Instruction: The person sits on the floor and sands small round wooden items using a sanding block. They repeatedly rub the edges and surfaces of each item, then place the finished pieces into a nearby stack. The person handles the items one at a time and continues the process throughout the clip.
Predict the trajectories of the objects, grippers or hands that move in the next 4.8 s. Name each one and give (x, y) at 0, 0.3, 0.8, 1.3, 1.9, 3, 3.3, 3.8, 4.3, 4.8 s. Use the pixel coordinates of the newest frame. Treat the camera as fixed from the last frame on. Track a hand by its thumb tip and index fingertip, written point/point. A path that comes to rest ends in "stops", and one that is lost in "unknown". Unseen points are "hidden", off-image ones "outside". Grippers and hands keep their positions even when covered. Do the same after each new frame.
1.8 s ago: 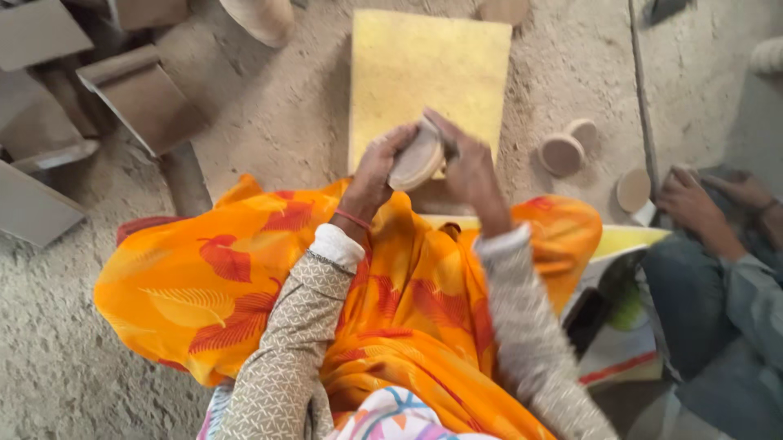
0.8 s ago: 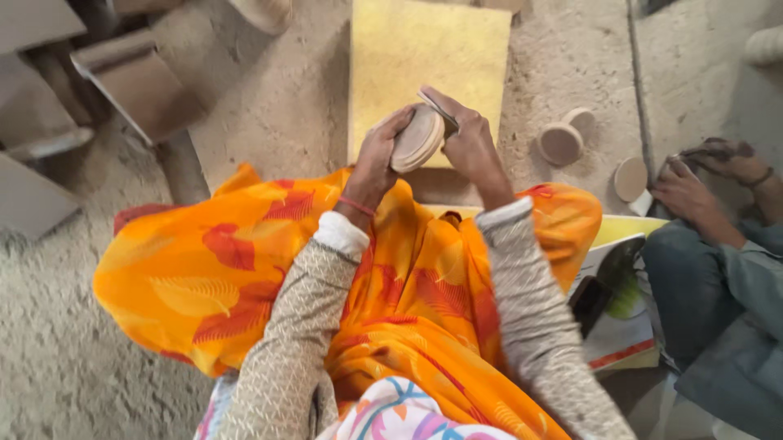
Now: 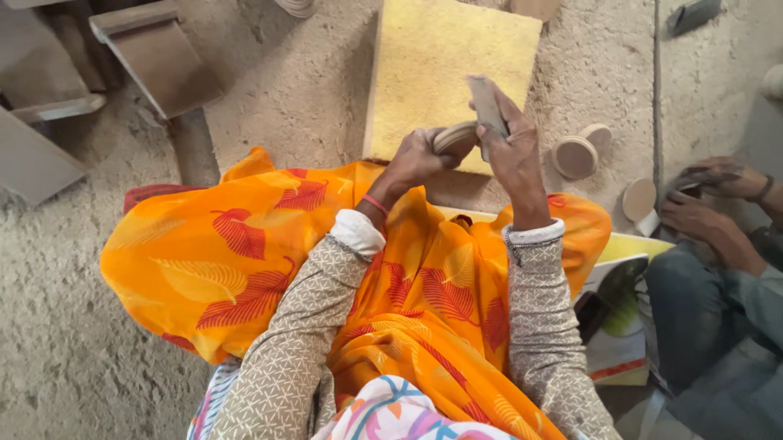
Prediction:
round wooden disc with pale grooved rim: (455, 138) (435, 131) (432, 122) (429, 123) (439, 126) (427, 127) (427, 128) (422, 128) (434, 136) (433, 128)
grey sanding block: (487, 112) (456, 134) (450, 135) (448, 148) (460, 149) (442, 168) (435, 167) (435, 173) (445, 169) (444, 174)
left hand: (456, 159)/(464, 137) (447, 142)/(445, 129) (441, 135)/(443, 112) (433, 139)/(443, 110) (442, 138)/(447, 115) (428, 139)/(438, 118) (436, 136)/(439, 119) (430, 136)/(434, 120) (443, 145)/(443, 128) (440, 139)/(447, 122)
right hand: (483, 126)/(487, 77) (436, 164)/(461, 110) (435, 150)/(438, 109) (446, 146)/(447, 112) (460, 145)/(454, 116) (443, 157)/(445, 112) (439, 166)/(441, 128) (447, 165)/(444, 126) (451, 152)/(452, 121) (447, 172)/(449, 126)

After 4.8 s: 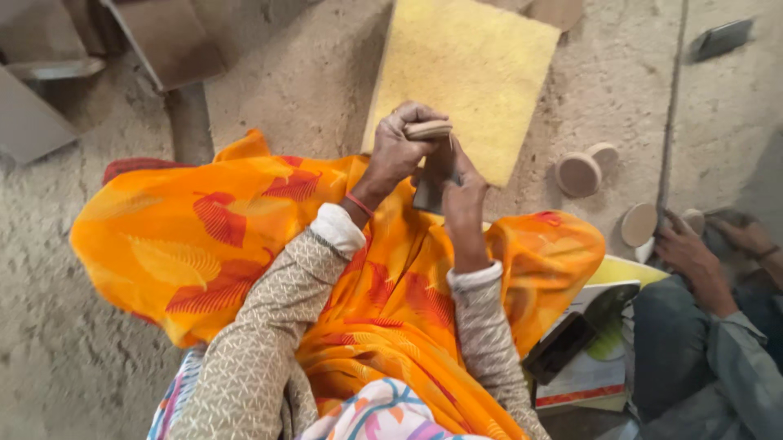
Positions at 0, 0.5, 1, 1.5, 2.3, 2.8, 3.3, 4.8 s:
round wooden disc with pale grooved rim: (428, 130) (424, 132) (432, 136) (431, 119) (444, 135) (444, 136) (439, 133) (434, 137)
grey sanding block: (434, 177) (437, 175) (441, 181) (473, 186) (485, 155) stops
left hand: (435, 141)/(443, 125) (429, 141)/(437, 126) (434, 146)/(438, 129) (425, 117)/(424, 99) (456, 146)/(454, 122) (457, 144)/(454, 127) (454, 144)/(450, 126) (443, 148)/(439, 131)
right hand: (438, 175)/(445, 129) (447, 171)/(455, 130) (444, 172)/(458, 133) (480, 187)/(499, 166) (480, 164)/(491, 142) (479, 153)/(484, 140) (473, 151)/(481, 138) (467, 152)/(478, 137)

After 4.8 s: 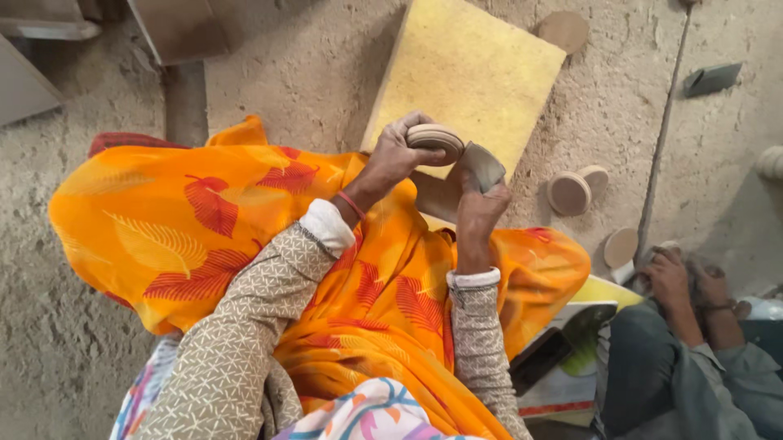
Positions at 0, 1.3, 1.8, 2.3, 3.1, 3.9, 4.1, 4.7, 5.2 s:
left hand: (442, 155)/(439, 138) (448, 161)/(447, 134) (449, 159)/(461, 143) (449, 154)/(453, 140) (441, 165)/(445, 153) (443, 157)/(448, 139) (445, 165)/(450, 151) (448, 160)/(449, 146) (443, 159)/(445, 143)
right hand: (465, 162)/(478, 148) (475, 159)/(484, 124) (477, 167)/(481, 155) (470, 157)/(473, 144) (475, 167)/(472, 160) (458, 169)/(462, 147) stops

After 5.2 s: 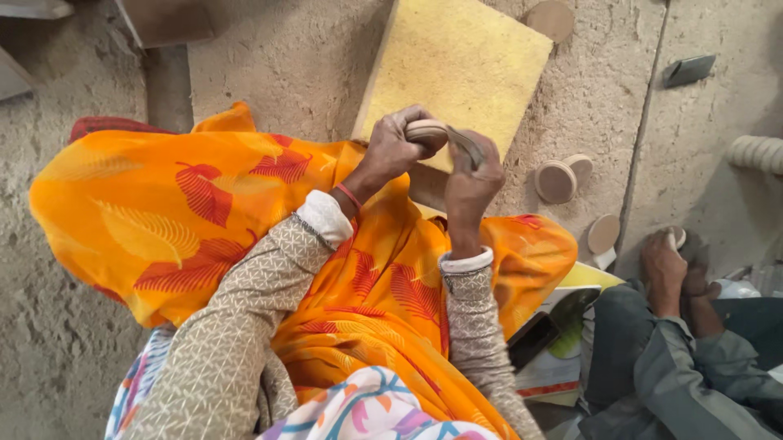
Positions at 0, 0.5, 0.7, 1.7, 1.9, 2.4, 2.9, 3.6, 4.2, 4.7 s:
round wooden disc with pale grooved rim: (427, 134) (431, 108) (428, 110) (429, 123) (413, 128) (414, 136) (420, 139) (417, 122) (437, 112) (430, 112)
grey sanding block: (465, 148) (433, 176) (482, 169) (466, 158) (455, 147) (447, 153) (440, 152) (452, 138) (472, 143) (464, 143)
left hand: (435, 145)/(437, 130) (431, 109)/(432, 83) (427, 114)/(428, 87) (437, 139)/(437, 116) (430, 140)/(428, 124) (429, 146)/(432, 127) (435, 148)/(442, 130) (430, 134)/(439, 114) (433, 127)/(433, 102) (440, 126)/(443, 100)
right hand: (455, 149)/(458, 137) (433, 167)/(437, 151) (479, 161)/(488, 150) (456, 152)/(461, 134) (425, 152)/(427, 137) (417, 158)/(425, 142) (443, 151)/(442, 140) (444, 135)/(442, 127) (465, 136)/(478, 128) (466, 149)/(463, 127)

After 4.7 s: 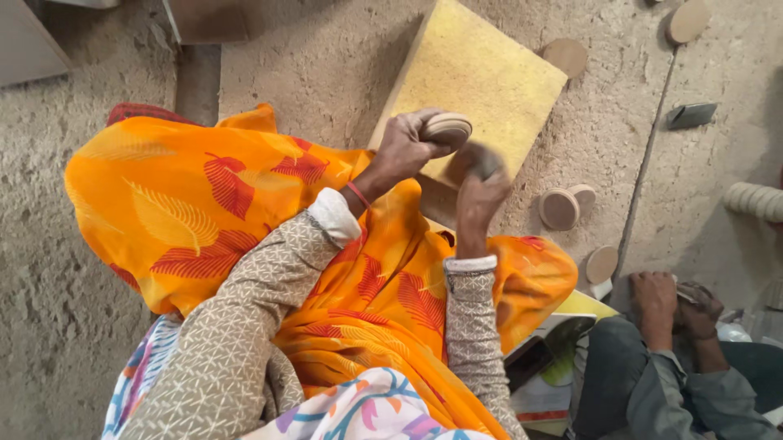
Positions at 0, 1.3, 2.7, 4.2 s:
round wooden disc with pale grooved rim: (445, 131) (441, 127) (449, 133) (440, 156)
grey sanding block: (475, 164) (472, 161) (480, 189) (470, 175)
left hand: (454, 145)/(459, 121) (449, 141)/(452, 115) (434, 117)/(442, 113) (443, 166)/(452, 145)
right hand: (476, 170)/(475, 148) (472, 166)/(472, 145) (489, 184)/(497, 172) (467, 177)/(465, 162)

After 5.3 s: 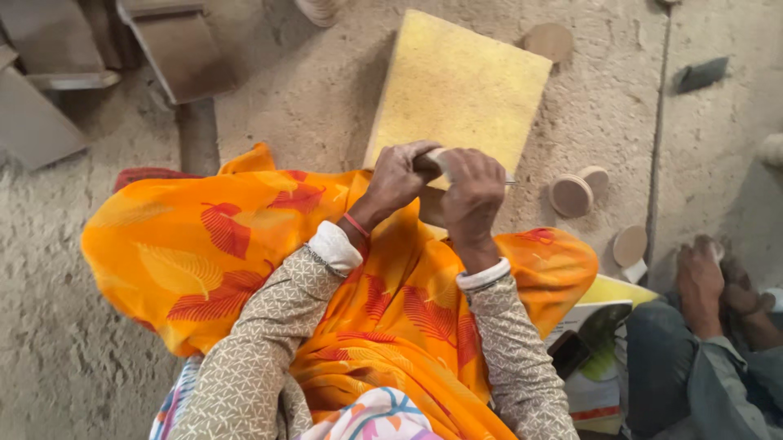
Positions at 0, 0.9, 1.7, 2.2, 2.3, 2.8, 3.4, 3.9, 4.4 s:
round wooden disc with pale grooved rim: (431, 160) (436, 136) (349, 13) outside outside outside hidden hidden hidden
grey sanding block: (465, 175) (447, 190) (471, 192) (471, 194) (477, 191) (538, 181) (550, 153) (562, 156) (515, 144)
round brown wooden disc: (548, 44) (548, 44) (548, 44) (548, 44) (548, 44) (548, 44) (564, 35) (465, 170) (432, 163)
left hand: (441, 169)/(448, 152) (437, 136)/(436, 112) unknown
right hand: (463, 170)/(455, 156) (450, 180)/(453, 161) (481, 182)/(484, 169) (482, 184)/(481, 175) (488, 187)/(486, 177) (561, 173)/(551, 172) (557, 156)/(561, 139) (566, 160)/(582, 143) (516, 156)/(527, 132)

